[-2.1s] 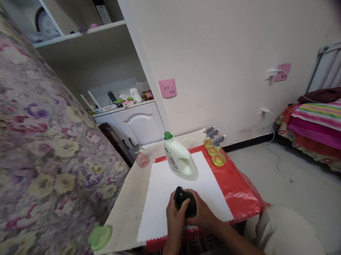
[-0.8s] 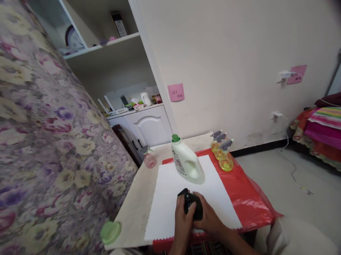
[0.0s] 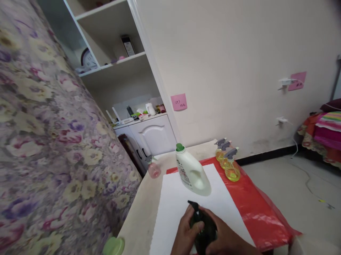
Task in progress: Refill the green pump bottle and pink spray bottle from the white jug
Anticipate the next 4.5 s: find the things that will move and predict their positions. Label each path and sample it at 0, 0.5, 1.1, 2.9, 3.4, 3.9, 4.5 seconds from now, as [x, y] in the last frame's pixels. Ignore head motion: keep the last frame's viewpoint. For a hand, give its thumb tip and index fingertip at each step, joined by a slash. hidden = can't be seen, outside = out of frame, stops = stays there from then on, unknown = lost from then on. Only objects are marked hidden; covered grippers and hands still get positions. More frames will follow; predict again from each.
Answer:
dark green pump bottle: [204, 231] [203, 224] [204, 221] [217, 209] [218, 208] [229, 196] [243, 181]
left hand: [205, 223]/[204, 210] [205, 216]/[204, 204] [203, 214]/[202, 207] unknown
right hand: outside/[198, 209] [204, 247]/[201, 206] [205, 244]/[203, 203] [217, 223]/[218, 192] [218, 223]/[219, 192] unknown

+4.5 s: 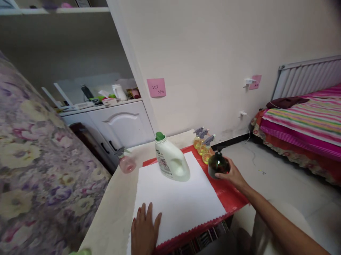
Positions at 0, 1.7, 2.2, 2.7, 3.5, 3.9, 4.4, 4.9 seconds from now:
right hand: [216, 173]/[221, 157] [216, 172]/[218, 156] [216, 173]/[218, 158] [216, 173]/[219, 158] [206, 198]/[202, 187] [193, 208]/[193, 191] [192, 209]/[193, 191] [185, 208]/[186, 192]

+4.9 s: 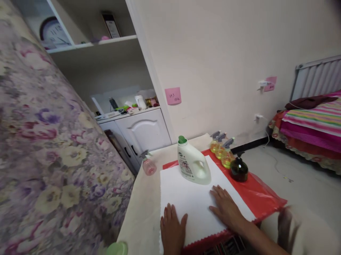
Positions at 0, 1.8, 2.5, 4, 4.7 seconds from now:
pink spray bottle: [149, 166] [153, 170] [191, 206] [217, 223] [219, 223]
grey trigger spray head with tube: [144, 155] [144, 159] [178, 186] [201, 195] [205, 197]
left hand: [182, 215]/[173, 206] [155, 168]/[147, 167] [193, 207]/[180, 197] [211, 203]/[205, 198] [210, 206]/[206, 198]
right hand: [210, 208]/[209, 192] [195, 214]/[191, 200] [203, 222]/[199, 194] [228, 246]/[206, 208] [230, 249]/[207, 208]

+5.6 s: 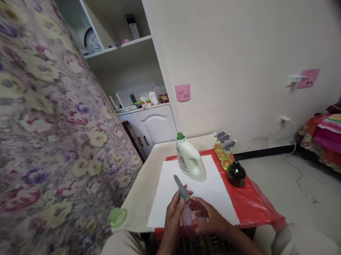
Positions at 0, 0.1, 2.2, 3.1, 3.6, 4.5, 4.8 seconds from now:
pink spray bottle: [194, 215] [194, 216] [194, 210] [167, 194] stops
grey trigger spray head with tube: [182, 188] [181, 189] [160, 181] [159, 184] stops
left hand: [185, 197]/[185, 188] [183, 198]/[184, 190] [153, 186]/[158, 183] [158, 190]/[162, 184] [161, 189]/[167, 184] [170, 203]/[168, 182] [170, 202]/[169, 183]
right hand: [197, 236]/[189, 200] [197, 236]/[189, 200] [191, 216]/[193, 195] [164, 204]/[172, 184] [165, 208]/[175, 183] [171, 205]/[179, 186] [171, 204]/[177, 188]

